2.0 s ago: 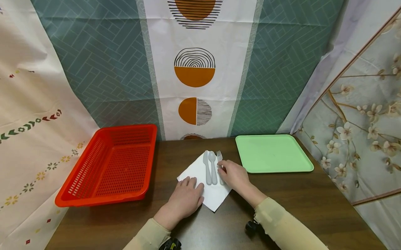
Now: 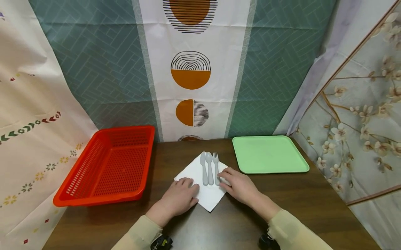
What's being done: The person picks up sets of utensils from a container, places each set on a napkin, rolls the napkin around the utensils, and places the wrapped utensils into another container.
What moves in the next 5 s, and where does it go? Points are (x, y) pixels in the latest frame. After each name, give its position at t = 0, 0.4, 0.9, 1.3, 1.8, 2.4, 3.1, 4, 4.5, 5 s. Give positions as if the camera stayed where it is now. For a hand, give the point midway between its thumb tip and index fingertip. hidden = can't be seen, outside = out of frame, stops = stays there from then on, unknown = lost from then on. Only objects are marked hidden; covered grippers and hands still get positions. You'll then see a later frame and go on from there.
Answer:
white paper napkin: (206, 181) (206, 181) (206, 181) (206, 181) (206, 180) (206, 176) (207, 172) stops
left hand: (195, 196) (196, 197) (197, 200) (197, 200) (197, 200) (196, 190) (193, 180) (193, 175) (194, 173) (205, 178)
right hand: (217, 181) (218, 188) (218, 197) (218, 198) (217, 196) (217, 188) (219, 180) stops

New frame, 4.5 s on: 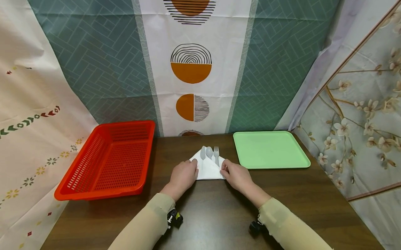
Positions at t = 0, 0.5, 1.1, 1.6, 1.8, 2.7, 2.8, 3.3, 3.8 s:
left hand: (194, 169) (205, 173) (212, 180) stops
right hand: (220, 172) (220, 173) (221, 174) (225, 175) (226, 175) (232, 173) stops

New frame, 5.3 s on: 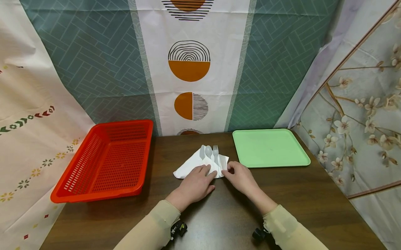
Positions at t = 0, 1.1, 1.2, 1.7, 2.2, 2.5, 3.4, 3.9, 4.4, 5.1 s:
right hand: (224, 172) (217, 172) (217, 172) (214, 174) (213, 177) (214, 177) (216, 177) (217, 169) (216, 176) (216, 179)

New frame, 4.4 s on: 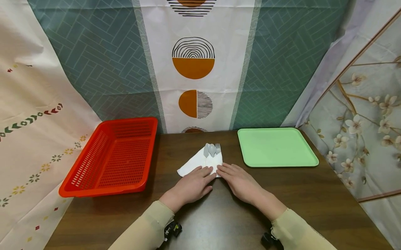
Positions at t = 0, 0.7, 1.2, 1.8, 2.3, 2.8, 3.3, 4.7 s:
left hand: (212, 182) (212, 181) (211, 181) (199, 175) (184, 168) (184, 169) (185, 173) (194, 168)

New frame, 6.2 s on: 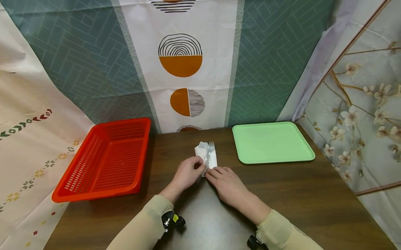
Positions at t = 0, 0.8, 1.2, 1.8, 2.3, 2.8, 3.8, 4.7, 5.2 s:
left hand: (202, 168) (205, 169) (208, 170) (209, 174) (209, 178) (208, 181) stops
right hand: (208, 179) (213, 181) (214, 183) (215, 184) (219, 172) (220, 174) (218, 176) stops

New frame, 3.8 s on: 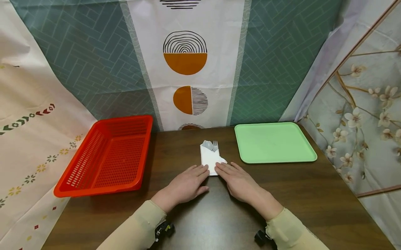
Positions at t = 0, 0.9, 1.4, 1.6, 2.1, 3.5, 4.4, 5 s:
left hand: (207, 181) (211, 179) (209, 181) (208, 181) (205, 179) (204, 169) (210, 164) (209, 164)

